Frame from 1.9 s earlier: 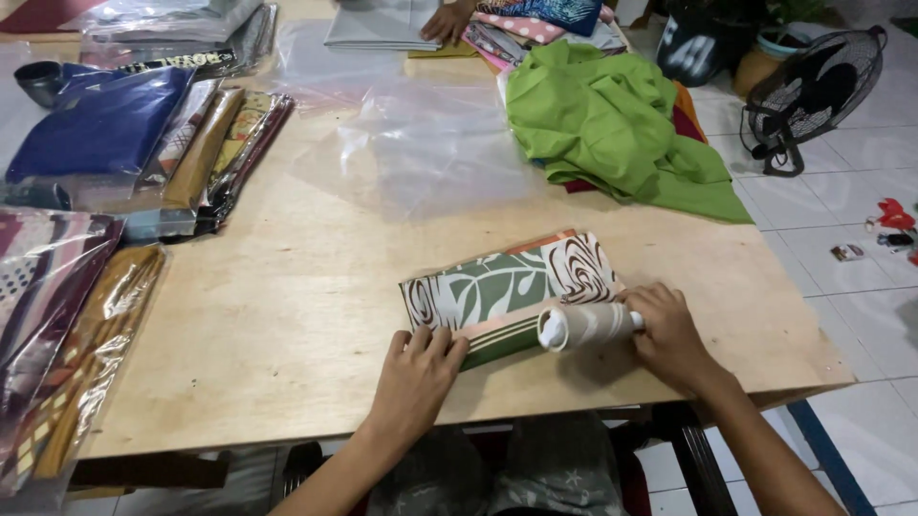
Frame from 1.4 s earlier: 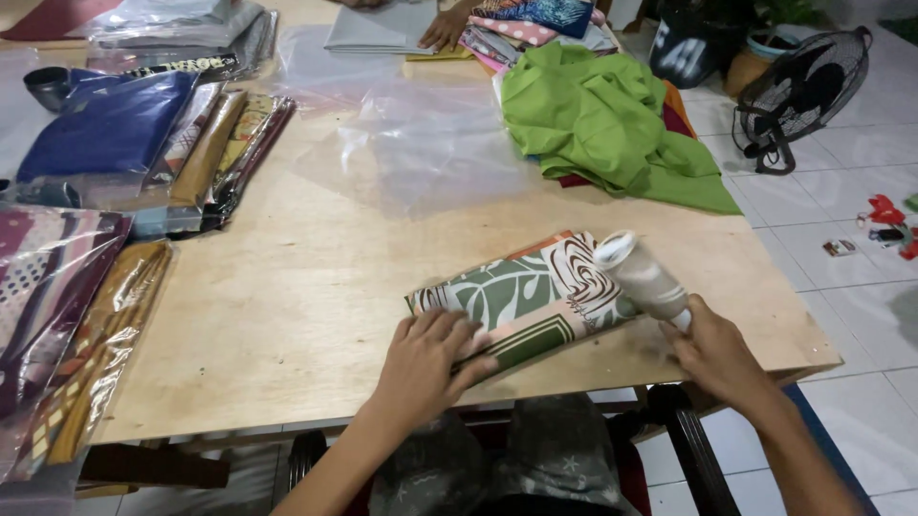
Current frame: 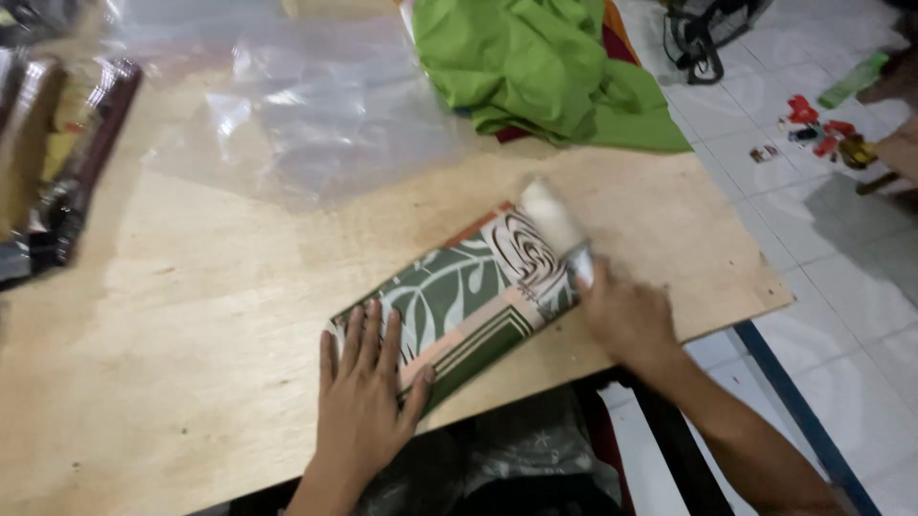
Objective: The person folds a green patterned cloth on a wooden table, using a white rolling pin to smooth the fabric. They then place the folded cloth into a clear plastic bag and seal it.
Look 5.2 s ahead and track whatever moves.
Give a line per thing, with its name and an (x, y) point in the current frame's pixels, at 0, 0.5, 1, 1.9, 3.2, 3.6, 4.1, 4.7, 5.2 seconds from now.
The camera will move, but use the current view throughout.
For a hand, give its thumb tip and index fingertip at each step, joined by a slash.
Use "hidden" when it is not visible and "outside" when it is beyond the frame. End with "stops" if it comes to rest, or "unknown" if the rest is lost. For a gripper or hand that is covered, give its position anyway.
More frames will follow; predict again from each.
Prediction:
green patterned cloth: (452, 305) (456, 310) (458, 322) (485, 319) (470, 309) stops
white lint roller: (562, 236) (555, 273) (464, 273) (457, 377) (510, 324) (497, 325) (546, 275) (547, 277) (597, 248)
left hand: (428, 372)/(397, 310) (428, 375)/(393, 314) (583, 346)/(542, 288) (555, 242)/(530, 181) (381, 323)/(365, 263) (365, 335)/(398, 319) (373, 331)/(400, 317) (370, 333)/(400, 302) (357, 345)/(376, 316)
right hand: (577, 291)/(596, 271) (575, 331)/(596, 313) (523, 371)/(520, 341) (505, 423)/(495, 386) (552, 365)/(559, 337) (551, 363)/(541, 335) (592, 344)/(593, 326) (597, 346)/(584, 317) (624, 314)/(621, 282)

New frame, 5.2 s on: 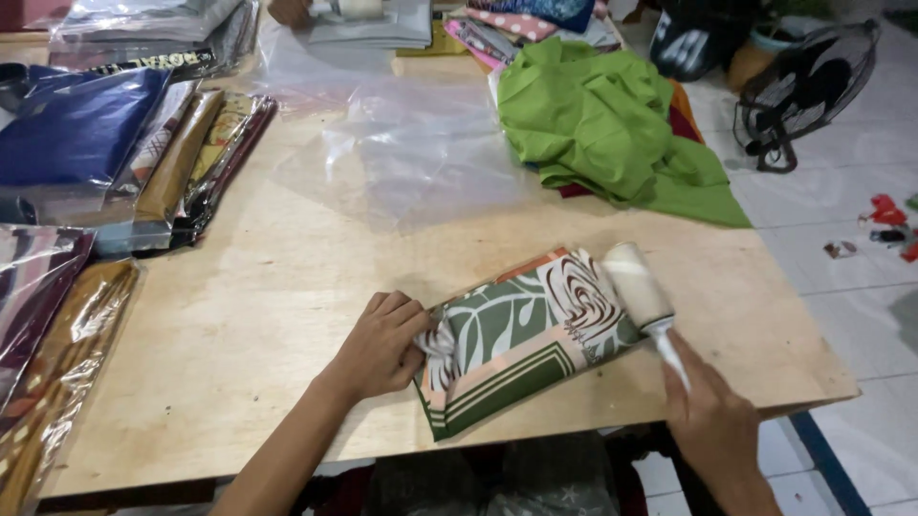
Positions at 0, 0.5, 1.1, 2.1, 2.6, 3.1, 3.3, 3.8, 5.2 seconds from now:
green patterned cloth: (519, 338) (514, 333) (516, 333) (522, 332) (515, 335) (517, 333) (512, 337) (515, 337) (500, 324)
white lint roller: (645, 301) (639, 300) (644, 300) (517, 370) (615, 298) (643, 262) (590, 304) (625, 310) (371, 418)
left hand: (410, 351)/(432, 327) (433, 331)/(416, 334) (435, 371)/(446, 345) (442, 376)/(430, 347) (441, 375)/(429, 348) (439, 380)/(427, 349) (439, 382)/(426, 350) (434, 375)/(426, 347) (625, 347)/(624, 286)
right hand: (666, 369)/(666, 337) (668, 367)/(669, 332) (666, 363)/(672, 329) (584, 419)/(575, 387) (650, 369)/(646, 335) (650, 316)/(659, 288) (632, 372)/(620, 352) (661, 375)/(664, 338) (459, 515)/outside

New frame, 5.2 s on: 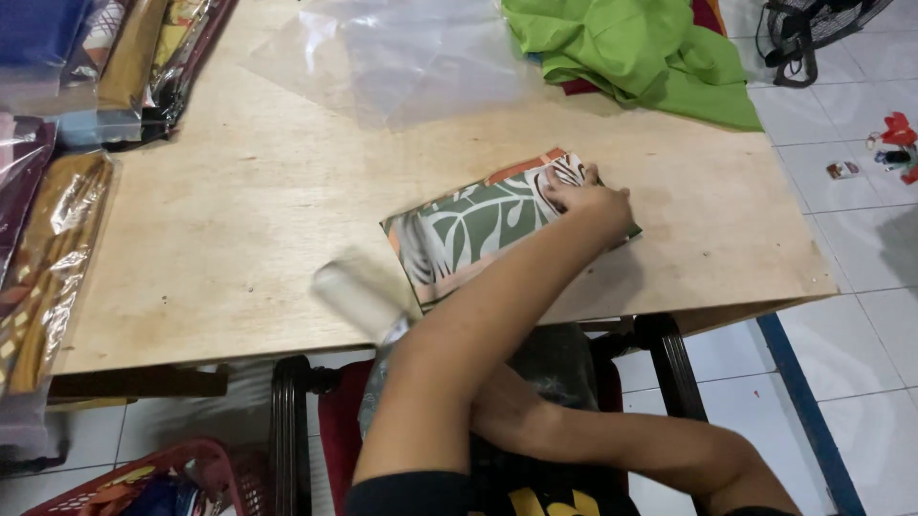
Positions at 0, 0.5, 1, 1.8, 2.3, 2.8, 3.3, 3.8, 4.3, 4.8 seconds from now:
green patterned cloth: (495, 229) (511, 231) (516, 231) (509, 234) (515, 233) (511, 234) (519, 221) (546, 248) (568, 258) (566, 287)
white lint roller: (367, 307) (669, 180) (480, 246) (562, 224) (588, 258) (659, 161) (660, 173) stops
left hand: (619, 251)/(624, 191) (432, 219)/(395, 219) (458, 324)/(440, 285) (452, 326)/(440, 284) (453, 325)/(441, 285) (435, 290)/(413, 256) (462, 294)/(472, 274) (457, 291)/(471, 264) (427, 280)/(465, 262) (462, 346)/(455, 338)
right hand: (452, 395)/(449, 397) (691, 263)/(699, 220) (554, 300)/(523, 266) (604, 293)/(604, 252) (643, 326)/(637, 285) (670, 227)/(677, 184) (487, 279)/(447, 252) (598, 301)/(589, 304) (722, 286)/(671, 287) (654, 347)/(635, 346)

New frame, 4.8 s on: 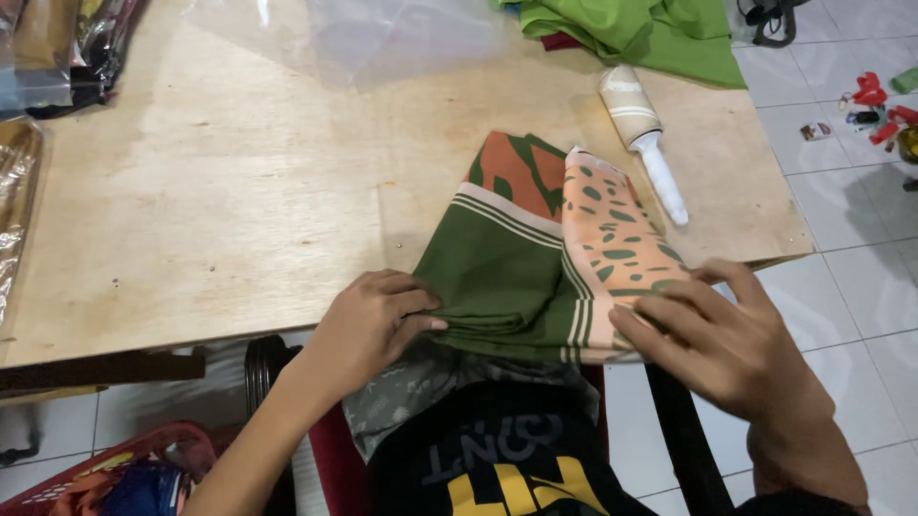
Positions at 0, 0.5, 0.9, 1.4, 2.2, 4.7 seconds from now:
green patterned cloth: (552, 258) (562, 267) (542, 247) (540, 232) (550, 227) (406, 25)
left hand: (445, 323)/(438, 314) (443, 318)/(447, 306) (494, 382)/(479, 317) (466, 357)/(457, 341) (444, 201)/(439, 227) (93, 147)/(118, 121)
right hand: (643, 317)/(624, 316) (644, 352)/(627, 351) (580, 246)/(581, 266) (418, 266)/(424, 273) (661, 206)/(656, 212) unknown

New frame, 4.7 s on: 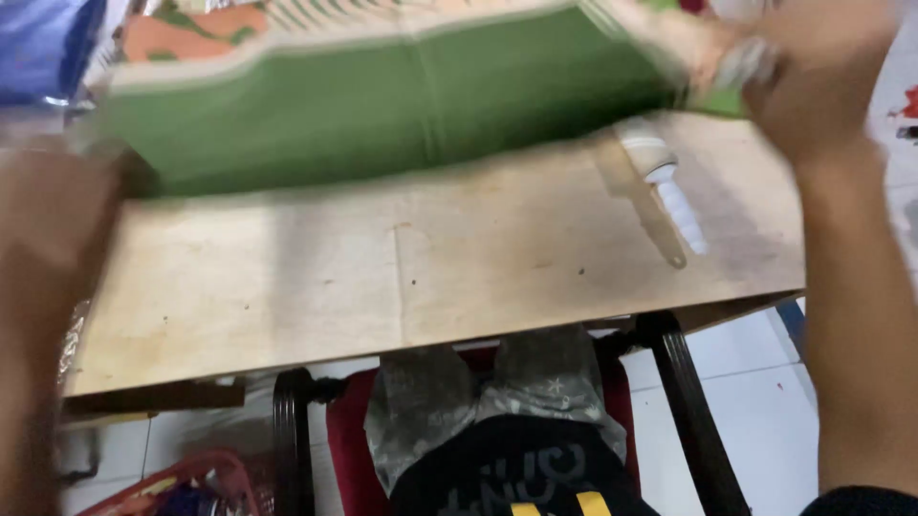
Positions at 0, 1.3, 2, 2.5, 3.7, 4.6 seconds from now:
green patterned cloth: (416, 93) (437, 237) (470, 236) (346, 226) (317, 256) (323, 253)
left hand: (149, 215)/(169, 193) (632, 207)/(694, 170) (630, 81)/(617, 74) (327, 96)/(341, 99) (358, 246)/(346, 203) (259, 207)/(207, 178)

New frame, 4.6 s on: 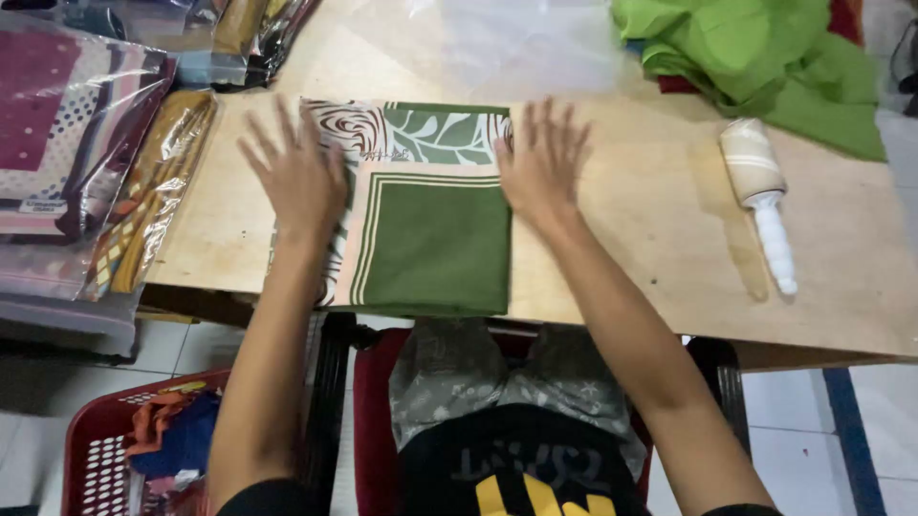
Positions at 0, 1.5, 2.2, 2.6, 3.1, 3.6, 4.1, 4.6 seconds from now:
green patterned cloth: (399, 208) (464, 263) (460, 226) (462, 232) (469, 234) (470, 227) (470, 227) (449, 232)
clear plastic bag: (531, 40) (531, 40) (531, 40) (531, 40) (537, 9) (535, 8) (531, 27) (514, 77)
left hand: (351, 150)/(311, 111) (363, 348)/(403, 329) (380, 193)/(372, 178) (450, 129)/(430, 85) (527, 109)/(525, 90) (524, 97)/(517, 83) (486, 93)/(483, 89) (432, 144)/(439, 154)
right hand: (493, 150)/(526, 110) (606, 324)/(594, 311) (530, 192)/(534, 151) (531, 178)/(529, 149) (536, 172)/(531, 164) (539, 168)/(535, 161) (538, 160)/(532, 155) (646, 81)/(596, 102)

